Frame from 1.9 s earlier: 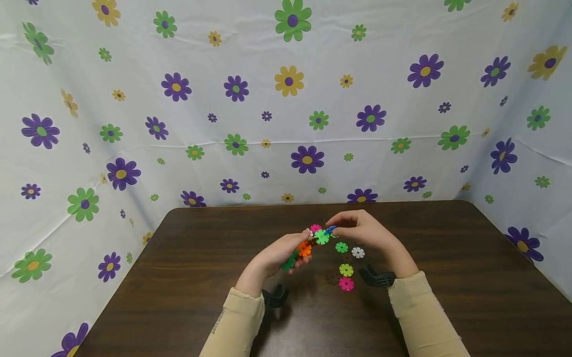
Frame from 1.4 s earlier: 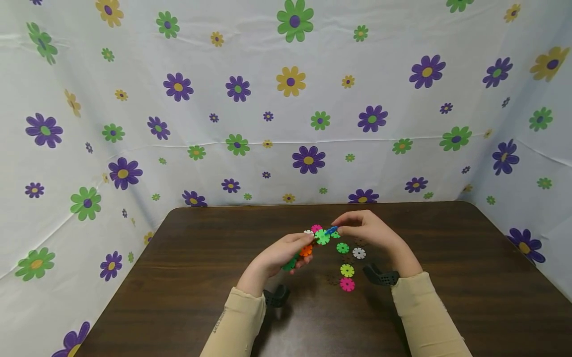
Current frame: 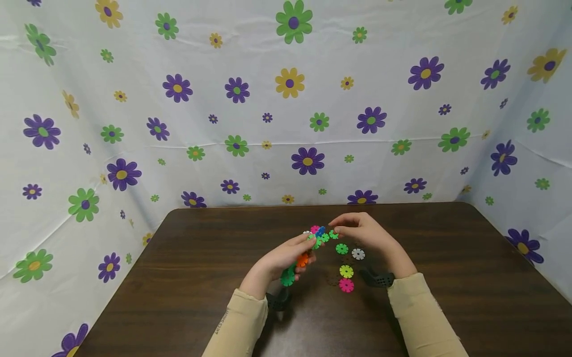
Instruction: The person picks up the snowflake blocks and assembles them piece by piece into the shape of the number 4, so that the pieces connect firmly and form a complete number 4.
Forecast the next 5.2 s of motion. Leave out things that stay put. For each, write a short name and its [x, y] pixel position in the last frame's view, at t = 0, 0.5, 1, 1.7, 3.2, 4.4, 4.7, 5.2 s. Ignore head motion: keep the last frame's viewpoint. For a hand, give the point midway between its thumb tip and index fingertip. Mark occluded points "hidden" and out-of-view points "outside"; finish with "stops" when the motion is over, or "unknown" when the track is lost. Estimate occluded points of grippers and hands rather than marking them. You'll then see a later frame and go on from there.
brown snowflake block: hidden [357, 240] [357, 241] [356, 228] [326, 224] [326, 227] [327, 234] [327, 236]
right hand: [333, 230] [358, 237] [358, 243] [355, 228] [328, 224] [327, 231] [324, 232] [324, 241]

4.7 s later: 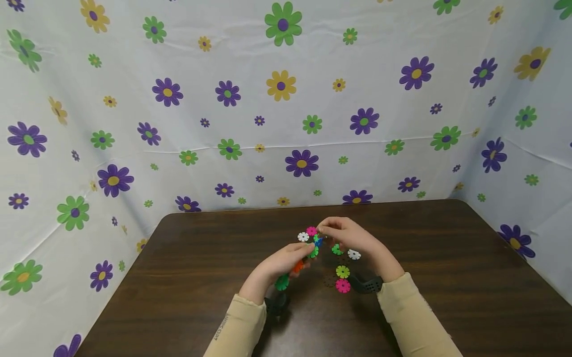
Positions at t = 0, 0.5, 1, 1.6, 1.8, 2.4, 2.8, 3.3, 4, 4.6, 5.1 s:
multicolored snowflake block assembly: [299, 265] [299, 264] [302, 244] [302, 216] [301, 214] [292, 212] [286, 214] stops
blue snowflake block: [319, 242] [318, 242] [324, 233] [324, 221] [321, 221] [306, 231] [298, 237] [293, 240] [288, 244] stops
brown snowflake block: [322, 236] [322, 237] hidden hidden hidden [309, 239] [303, 245] [297, 249] [291, 252] [289, 253] [286, 255]
left hand: [314, 256] [313, 251] [302, 235] [293, 225] [296, 224] [290, 212] [288, 211] [284, 210] [283, 212] [288, 218] [284, 218]
right hand: [318, 234] [319, 243] [324, 230] [326, 219] [323, 219] [307, 226] [296, 233] [290, 241] [292, 251] [291, 255] [289, 256]

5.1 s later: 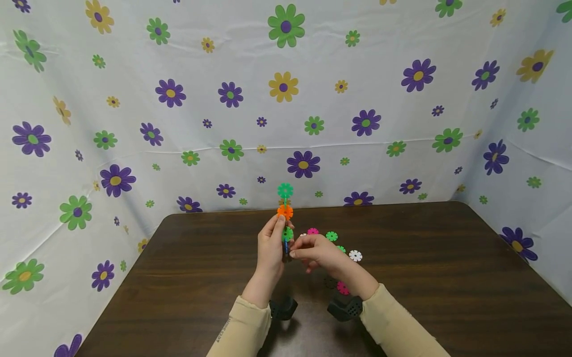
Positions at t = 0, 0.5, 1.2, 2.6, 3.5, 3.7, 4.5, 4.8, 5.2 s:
green snowflake block: [341, 249] [341, 249] [337, 249] [307, 237] [292, 246] [291, 246] [287, 247] stops
right hand: [290, 256] [325, 235] [336, 250] [309, 236] [294, 244] [292, 245] [285, 244] stops

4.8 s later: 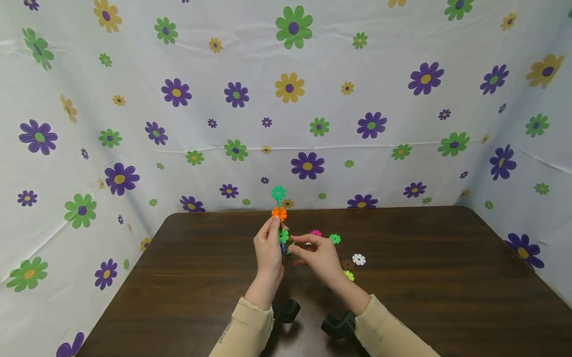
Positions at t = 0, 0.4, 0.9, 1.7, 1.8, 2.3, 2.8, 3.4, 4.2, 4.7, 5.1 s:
white snowflake block: [358, 259] [358, 259] [358, 259] [358, 259] [358, 259] [358, 259] [358, 259] [358, 258] [319, 236] [307, 238] [303, 240]
right hand: [289, 247] [288, 248] [288, 249] [316, 232] [326, 235] [353, 252] [359, 262] [358, 258] [321, 235] [308, 238] [306, 243]

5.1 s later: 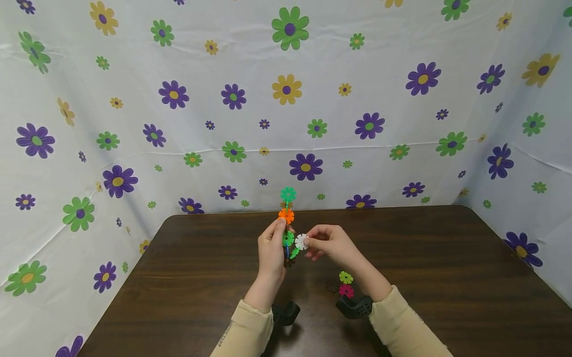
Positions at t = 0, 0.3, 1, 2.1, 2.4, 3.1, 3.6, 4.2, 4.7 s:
right hand: [304, 244] [303, 246] [303, 247] [299, 246] [302, 242] [345, 258] [348, 267] [353, 272] [355, 270]

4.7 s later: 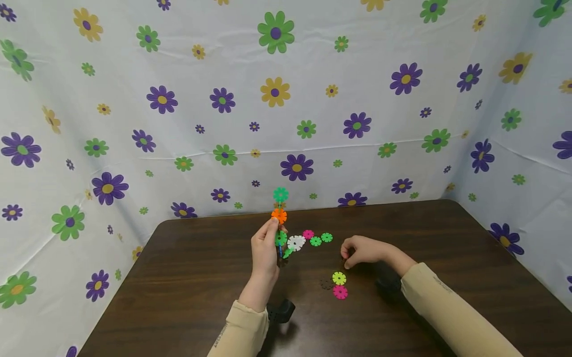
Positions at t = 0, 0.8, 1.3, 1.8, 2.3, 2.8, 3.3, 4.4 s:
brown snowflake block: [343, 261] [312, 234] [306, 233] [305, 234] [306, 235] [305, 235] [299, 233] [296, 231]
right hand: [347, 266] [312, 235] [306, 230] [306, 234] [306, 235] [305, 235] [298, 230] [294, 226]

